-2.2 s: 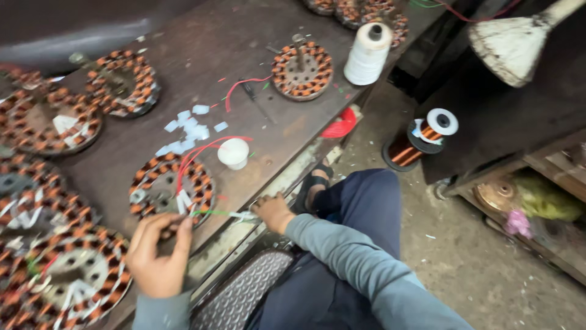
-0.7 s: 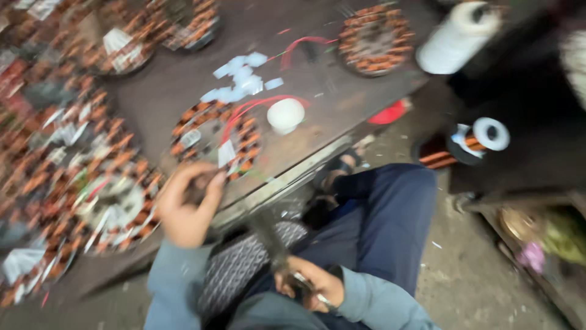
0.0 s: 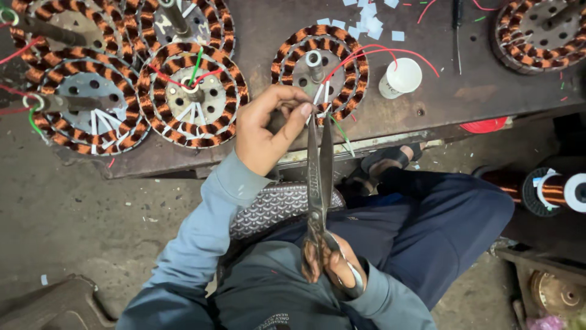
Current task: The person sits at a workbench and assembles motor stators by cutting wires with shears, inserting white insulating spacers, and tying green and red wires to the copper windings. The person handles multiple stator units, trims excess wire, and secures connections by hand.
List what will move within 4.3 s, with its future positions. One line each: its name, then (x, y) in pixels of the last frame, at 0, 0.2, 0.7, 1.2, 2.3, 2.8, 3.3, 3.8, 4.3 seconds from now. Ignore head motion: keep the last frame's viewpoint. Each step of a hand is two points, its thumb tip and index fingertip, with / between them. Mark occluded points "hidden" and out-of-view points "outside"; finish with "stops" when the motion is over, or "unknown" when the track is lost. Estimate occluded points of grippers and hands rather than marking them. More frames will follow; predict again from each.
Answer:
left hand: (308, 109)/(304, 98) (308, 110)/(304, 98) (306, 109)/(306, 101) (308, 112)/(306, 102) (305, 111)/(304, 101) (301, 111)/(301, 100) (305, 114)/(304, 103) (299, 110)/(303, 102) (292, 106)/(301, 102)
right hand: (339, 255)/(311, 255) (332, 258)/(311, 259) (337, 248)/(317, 251) (337, 247)/(321, 249) (348, 256)/(318, 253) (355, 260)/(309, 244) (346, 260)/(306, 234) (338, 258)/(309, 238) (332, 257)/(311, 238)

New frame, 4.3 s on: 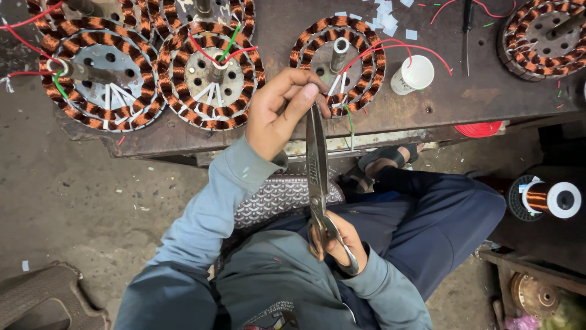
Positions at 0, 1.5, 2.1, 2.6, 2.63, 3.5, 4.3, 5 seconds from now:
large metal shears: (317, 194) (318, 198) (316, 195) (317, 194) (317, 194) (317, 194) (316, 205) (348, 178)
left hand: (312, 91)/(320, 88) (309, 90)/(318, 90) (312, 90)/(320, 90) (311, 89)/(321, 88) (310, 89)/(320, 88) (310, 92)/(317, 94) (299, 88)/(311, 92) (341, 121)/(343, 100)
right hand: (332, 247)/(311, 227) (337, 251)/(308, 241) (325, 246)/(315, 244) (316, 242)/(317, 241) (319, 243)/(317, 240) (331, 249)/(314, 238) (317, 242)/(332, 242) (352, 198)/(366, 187)

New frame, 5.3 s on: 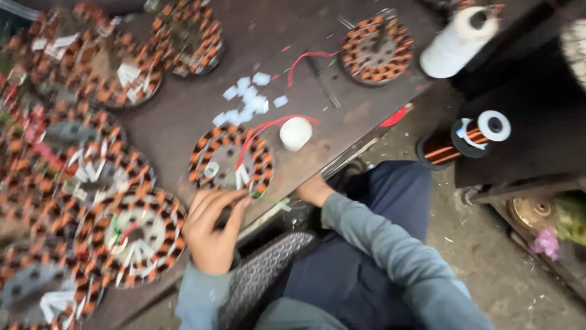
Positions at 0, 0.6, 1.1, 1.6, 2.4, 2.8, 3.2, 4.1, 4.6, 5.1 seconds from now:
green wire with white sleeve: (253, 204) (278, 203) (279, 200) (268, 197) (275, 189) (265, 188) (245, 193) (238, 197) (237, 200) (246, 199)
left hand: (247, 200)/(240, 193) (250, 200)/(244, 196) (248, 199)/(239, 193) (250, 200)/(242, 197) (251, 196)/(241, 188) (243, 198)/(235, 185) (231, 205)/(238, 184) (245, 197)/(238, 188) stops
right hand: (288, 187)/(284, 170) (292, 191)/(288, 181) (320, 204)/(322, 195) (277, 204)/(273, 192) (291, 177)/(300, 169) (300, 179)/(297, 167) (280, 185)/(273, 174) (267, 190)/(259, 184) (262, 192)/(254, 188) (262, 195)/(260, 183)

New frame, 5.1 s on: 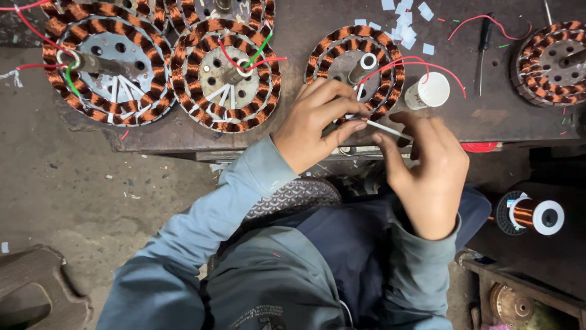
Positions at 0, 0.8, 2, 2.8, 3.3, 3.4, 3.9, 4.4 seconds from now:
green wire with white sleeve: (385, 129) (383, 130) (377, 131) (388, 134) (373, 124) (387, 131) (393, 132) (379, 134)
left hand: (362, 127)/(364, 110) (359, 130)/(359, 110) (356, 129)/(366, 113) (351, 127)/(358, 111) (351, 126)/(355, 112) (350, 125)/(356, 112) (349, 129)/(359, 105) (350, 130)/(360, 100)
right hand: (384, 136)/(397, 125) (396, 140)/(404, 132) (392, 136)/(402, 145) (393, 140)/(405, 139) (388, 131)/(394, 134) (387, 138)/(398, 133) (415, 164)/(415, 147) (399, 175)/(391, 146)

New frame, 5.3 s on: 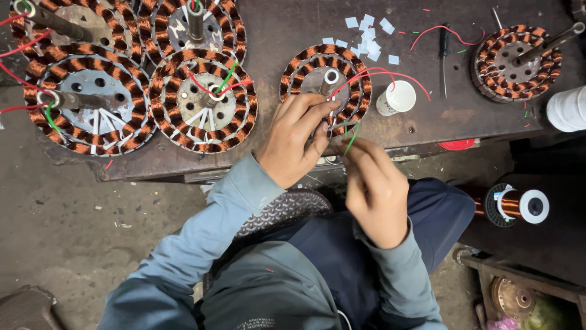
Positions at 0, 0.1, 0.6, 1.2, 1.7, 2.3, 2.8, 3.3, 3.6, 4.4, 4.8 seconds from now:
green wire with white sleeve: (353, 136) (361, 131) (365, 135) (359, 133) (362, 140) (355, 123) (341, 136) (330, 147) (361, 113) stops
left hand: (322, 128)/(335, 102) (322, 127)/(336, 99) (324, 129)/(335, 95) (334, 125)/(348, 99) (340, 122)/(340, 105) (335, 97)/(334, 91) (329, 113)/(335, 103) (330, 141)/(327, 120) (323, 149)/(323, 131) (312, 137)/(310, 127) (312, 137)/(309, 127)
right hand: (353, 162)/(348, 145) (356, 154)/(351, 138) (362, 158)/(358, 141) (362, 162)/(366, 152) (361, 158)/(369, 149) (352, 158)/(359, 132) (347, 128)/(353, 107) (337, 120)/(347, 120) (360, 118)/(360, 115) (396, 112)/(386, 109) (393, 114)/(382, 111)

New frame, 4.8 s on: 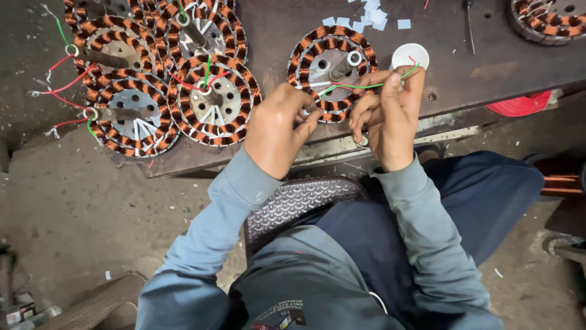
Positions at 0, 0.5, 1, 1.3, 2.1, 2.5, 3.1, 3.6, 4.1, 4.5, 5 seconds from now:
copper-wound stator with lead wires: (331, 73) (331, 71) (328, 72) (328, 73) (325, 72) (323, 77) (325, 70) (326, 69) (323, 67) stops
white paper cup: (409, 58) (409, 58) (409, 58) (409, 58) (409, 58) (409, 58) (409, 58) (404, 24) (423, 2) stops
green wire with white sleeve: (364, 87) (367, 86) (368, 87) (369, 88) (369, 87) (368, 91) (359, 87) (337, 78) (332, 76) (332, 76) (351, 70)
left hand: (318, 116)/(311, 106) (319, 113)/(309, 106) (316, 113)/(307, 108) (309, 121)/(320, 105) (315, 127)/(309, 109) (317, 126)/(316, 111) (310, 110)/(305, 101) (295, 97)/(287, 92) (295, 94)/(281, 90) (294, 96)/(280, 88) (288, 94)/(289, 86)
right hand: (398, 76)/(390, 77) (396, 77)/(390, 77) (409, 77)/(399, 77) (409, 77)/(398, 78) (405, 75)/(395, 76) (399, 78)/(392, 78) (375, 74)/(379, 77) (354, 64)/(362, 68) (350, 63)/(358, 69) (352, 65)/(358, 71) (376, 49)/(381, 57)

